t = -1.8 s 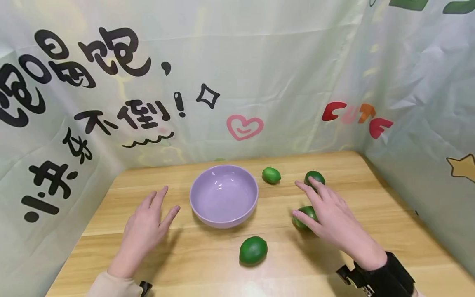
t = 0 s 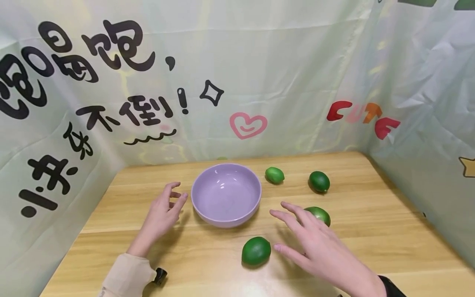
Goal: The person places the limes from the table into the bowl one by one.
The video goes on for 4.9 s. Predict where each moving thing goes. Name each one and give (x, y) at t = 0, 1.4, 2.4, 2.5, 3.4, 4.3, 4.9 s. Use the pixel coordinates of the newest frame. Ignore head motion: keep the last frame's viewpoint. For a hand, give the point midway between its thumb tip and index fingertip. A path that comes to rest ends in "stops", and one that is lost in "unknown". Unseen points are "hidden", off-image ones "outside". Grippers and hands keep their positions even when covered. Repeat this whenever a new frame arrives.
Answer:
left hand: (187, 188) (194, 193) (197, 195) stops
right hand: (276, 230) (267, 235) (264, 237) (263, 238) (253, 249) (246, 257) (246, 259)

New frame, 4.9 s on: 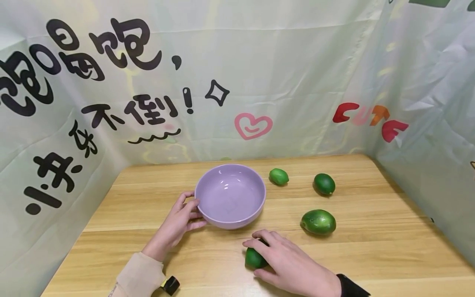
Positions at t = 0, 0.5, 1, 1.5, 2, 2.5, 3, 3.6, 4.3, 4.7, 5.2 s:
dark green lime: (259, 254) (259, 254) (259, 254) (259, 253) (259, 253) (260, 252) (261, 248) (263, 238) (266, 229) (266, 223) (266, 218)
right hand: (250, 261) (251, 260) (252, 260) (251, 260) (252, 259) (254, 257) (256, 253) (259, 243) (261, 232) (262, 226) (261, 221)

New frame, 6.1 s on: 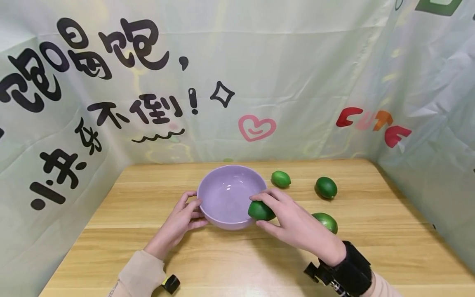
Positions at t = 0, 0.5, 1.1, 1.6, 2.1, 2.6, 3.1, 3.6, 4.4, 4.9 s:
dark green lime: (262, 210) (256, 207) (249, 203) (245, 200) (243, 199) (242, 200) stops
right hand: (258, 213) (252, 209) (244, 205) (240, 203) (239, 201) (237, 203) stops

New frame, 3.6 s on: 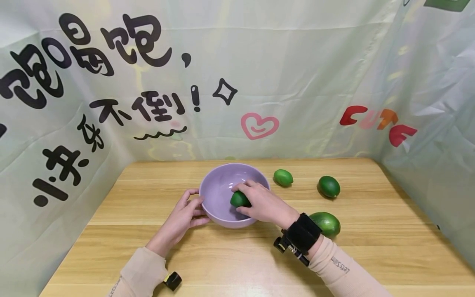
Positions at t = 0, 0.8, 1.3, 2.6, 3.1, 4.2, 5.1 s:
right hand: (238, 202) (238, 203) (240, 204) (253, 202) (271, 201) (313, 222) (318, 226)

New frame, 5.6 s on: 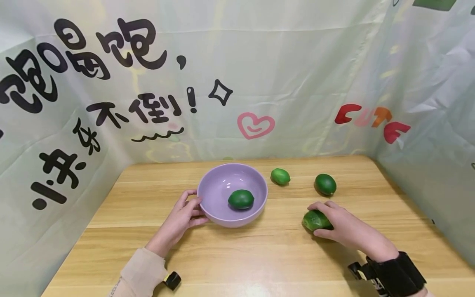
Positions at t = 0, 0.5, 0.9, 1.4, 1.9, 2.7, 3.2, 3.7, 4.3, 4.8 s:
large glossy green lime: (319, 221) (319, 221) (319, 221) (319, 220) (317, 216) (307, 202) (298, 195) (288, 190) (278, 186) (267, 184)
right hand: (315, 223) (315, 223) (315, 224) (315, 223) (312, 218) (302, 206) (293, 198) (283, 191) (274, 187) (264, 185)

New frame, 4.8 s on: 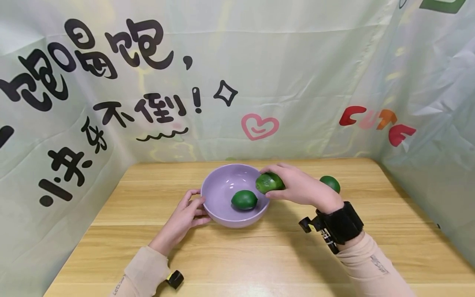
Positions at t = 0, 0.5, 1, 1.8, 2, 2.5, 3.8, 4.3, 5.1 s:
large glossy green lime: (271, 184) (260, 185) (251, 186) (237, 199) (235, 201) (235, 201) (231, 207) stops
right hand: (267, 185) (257, 186) (247, 187) (233, 201) (232, 205) (230, 206) (230, 211) stops

